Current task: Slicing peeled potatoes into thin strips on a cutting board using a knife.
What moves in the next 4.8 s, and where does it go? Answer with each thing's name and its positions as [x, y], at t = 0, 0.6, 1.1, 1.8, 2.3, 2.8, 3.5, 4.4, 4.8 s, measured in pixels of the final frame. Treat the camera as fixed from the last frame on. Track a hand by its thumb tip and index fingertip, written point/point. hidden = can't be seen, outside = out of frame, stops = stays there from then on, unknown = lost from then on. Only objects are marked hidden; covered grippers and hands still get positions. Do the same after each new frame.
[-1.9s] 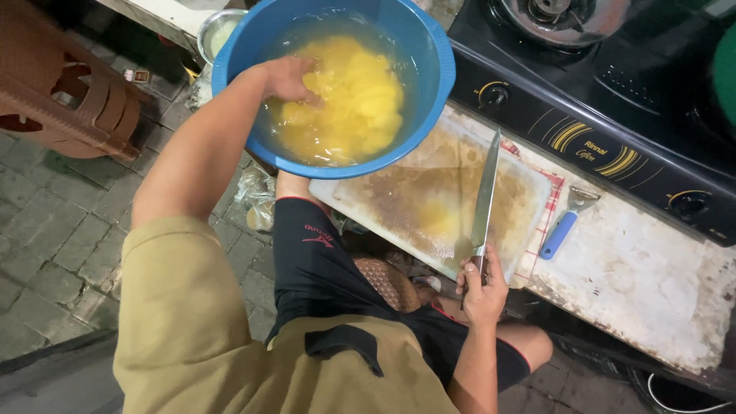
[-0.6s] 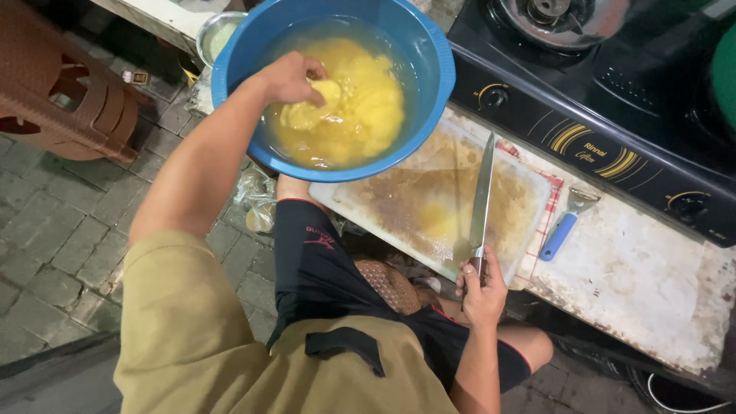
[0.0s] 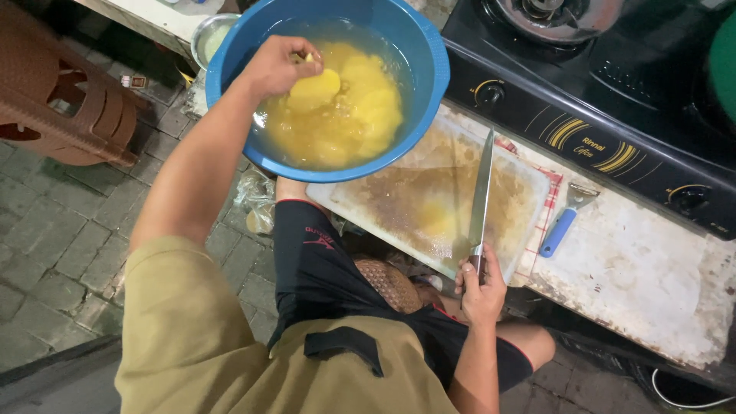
large kitchen knife: [478, 213] [576, 214] [597, 221] [524, 224] [479, 247] [475, 247] [482, 220] [470, 213] [478, 210]
narrow peeled potato slice: [306, 62] [321, 52] [335, 42] [466, 242] [471, 237] [471, 233] [468, 237] stops
left hand: [319, 63]/[319, 65] [290, 64]/[298, 64] [308, 41]/[316, 38] [469, 224]/[477, 216] [466, 246]/[470, 246] [466, 243]/[472, 242] [463, 246]/[465, 245] stops
right hand: [469, 263]/[483, 243] [598, 341]/[587, 260] [610, 329]/[615, 255] [517, 288]/[537, 261] [480, 310]/[489, 282] [479, 311]/[486, 280] [486, 277]/[489, 246] [467, 273]/[477, 244] [479, 268]/[485, 234]

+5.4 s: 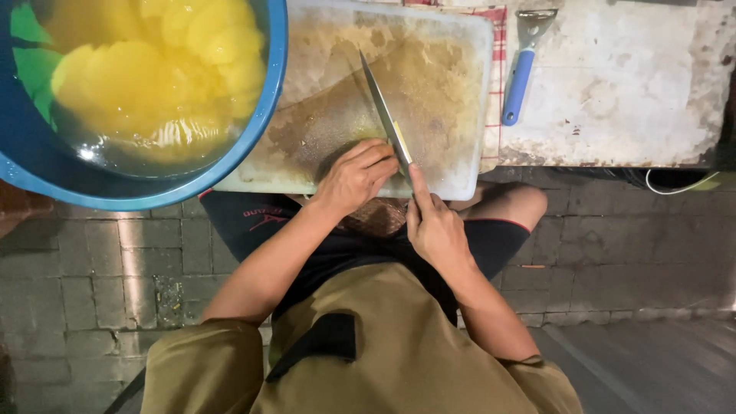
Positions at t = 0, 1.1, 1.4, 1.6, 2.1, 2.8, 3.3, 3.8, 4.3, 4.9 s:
large kitchen knife: [392, 129] [416, 155] [412, 152] [415, 148] [400, 126] [391, 118] [388, 113] [386, 113] [386, 115] [380, 114]
left hand: [396, 164]/[401, 164] [381, 174]/[370, 147] [382, 171]/[377, 153] [381, 173]/[378, 156] [389, 169]/[394, 160] [391, 168]/[398, 161] [391, 166]/[400, 157] [391, 166]/[397, 157] [388, 166]/[394, 158] [386, 169]/[392, 157]
right hand: [415, 204]/[413, 167] [430, 225]/[433, 189] [425, 227]/[428, 189] [427, 224]/[432, 186] [422, 203]/[419, 153] [417, 198]/[415, 146] [408, 191]/[407, 144] [407, 196]/[406, 150] [402, 196]/[403, 149] [401, 194]/[402, 144]

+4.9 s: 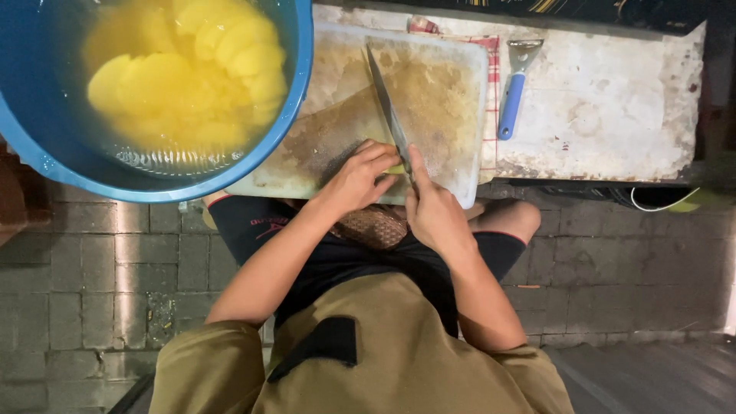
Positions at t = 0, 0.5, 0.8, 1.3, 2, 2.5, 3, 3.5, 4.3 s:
large kitchen knife: [393, 121] [389, 122] [390, 129] [388, 131] [378, 125] [375, 124] [371, 128] [368, 128] [363, 120]
narrow peeled potato slice: [396, 169] [392, 169] [392, 167] [387, 167] [383, 166] [381, 168] [377, 167] stops
left hand: [395, 174]/[401, 162] [392, 171]/[396, 166] [390, 171]/[397, 165] [384, 171]/[387, 164] [380, 171]/[384, 165] [377, 171]/[385, 165] [373, 170]/[377, 166] stops
right hand: [411, 195]/[413, 148] [404, 200]/[407, 155] [407, 205]/[408, 157] [403, 207]/[405, 156] [393, 203]/[396, 159] [389, 203]/[392, 158] [388, 206]/[391, 157] [385, 205]/[388, 156] [381, 192]/[382, 145]

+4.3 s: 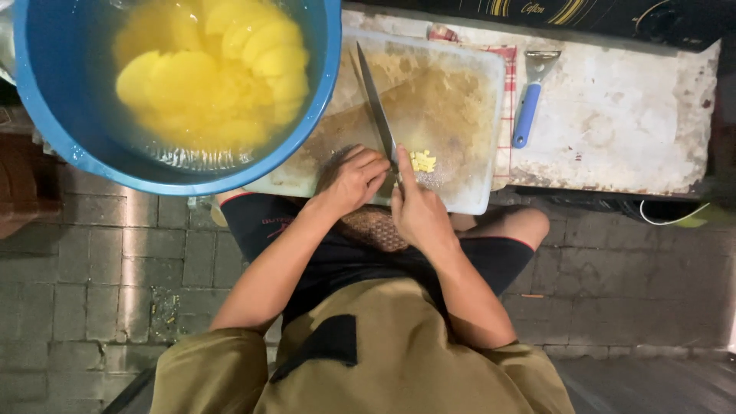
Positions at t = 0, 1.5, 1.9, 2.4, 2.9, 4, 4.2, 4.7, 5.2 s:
large kitchen knife: [383, 121] [457, 188] [425, 162] [422, 153] [309, 182] [433, 163] [444, 151] [440, 161] [439, 164]
narrow peeled potato slice: [392, 167] [432, 161] [386, 140] [301, 102] [153, 36] hidden hidden hidden hidden
wide oval potato slice: hidden hidden hidden hidden hidden hidden hidden [187, 50] [141, 19]
left hand: [387, 168]/[391, 168] [449, 167]/[422, 127] [444, 146]/[430, 110] [427, 137]/[416, 105] [120, 9]/outside [165, 52]/[167, 53] [162, 67]/[155, 40] [175, 58]/[160, 35] [116, 10]/[97, 14]
right hand: [397, 193]/[400, 146] [467, 241]/[470, 216] [429, 221]/[438, 198] [411, 226]/[428, 196] [359, 255]/[352, 219] [449, 229]/[453, 201] [456, 220]/[463, 189] [452, 224]/[458, 196] [451, 228]/[458, 199]

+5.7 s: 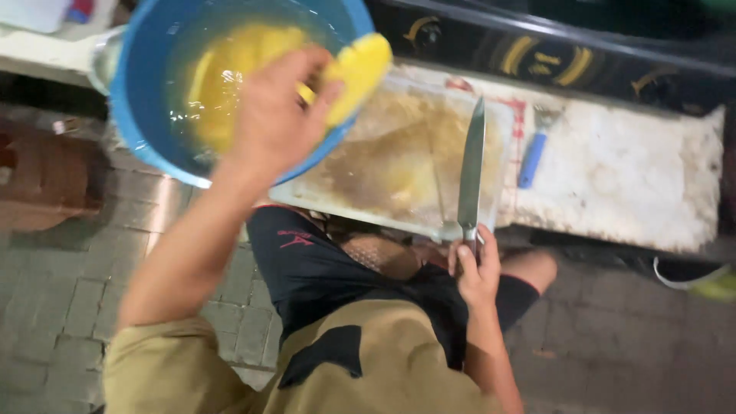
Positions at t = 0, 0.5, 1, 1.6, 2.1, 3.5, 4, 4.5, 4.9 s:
large kitchen knife: [470, 184] [477, 199] [452, 202] [449, 200] [444, 162] [440, 166] [441, 165] [439, 174] [449, 166]
wide oval potato slice: [354, 77] [432, 188] [433, 187] [432, 183] [430, 184] [430, 181] [427, 188] stops
left hand: [335, 88]/[330, 64] [423, 193]/[411, 180] [432, 211]/[439, 194] [435, 204]/[439, 190] [432, 207]/[440, 189] [432, 209]/[438, 188] [429, 214]/[435, 195] stops
right hand: [463, 247]/[475, 227] [474, 259]/[490, 227] [457, 264]/[462, 230] [458, 263]/[462, 228] [446, 218]/[451, 185] [447, 224]/[452, 192] [448, 224]/[453, 188] [449, 237]/[450, 204] [453, 226]/[458, 194]

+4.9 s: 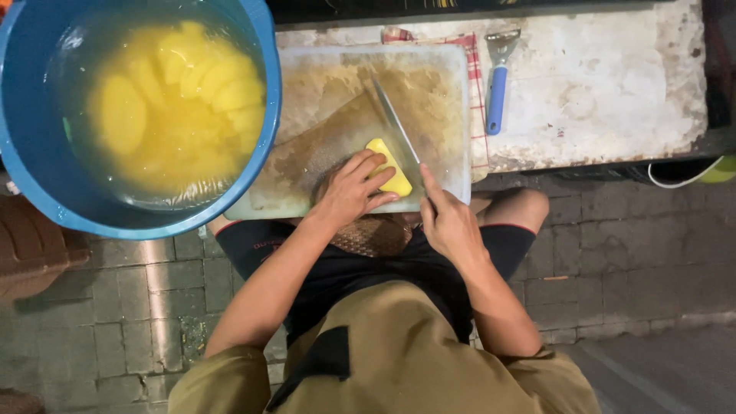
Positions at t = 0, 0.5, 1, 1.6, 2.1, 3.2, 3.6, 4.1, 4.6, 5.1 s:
large kitchen knife: [405, 140] [392, 152] [390, 146] [393, 150] [390, 158] [394, 138] [385, 157] [379, 149] [387, 150] [381, 159]
right hand: [425, 203]/[422, 168] [423, 214]/[415, 180] [420, 210]/[412, 176] [422, 208]/[417, 171] [424, 218]/[417, 184] [421, 193]/[414, 156] [416, 212]/[407, 177] [412, 209]/[401, 178] [416, 201]/[410, 166] [413, 216]/[405, 182]

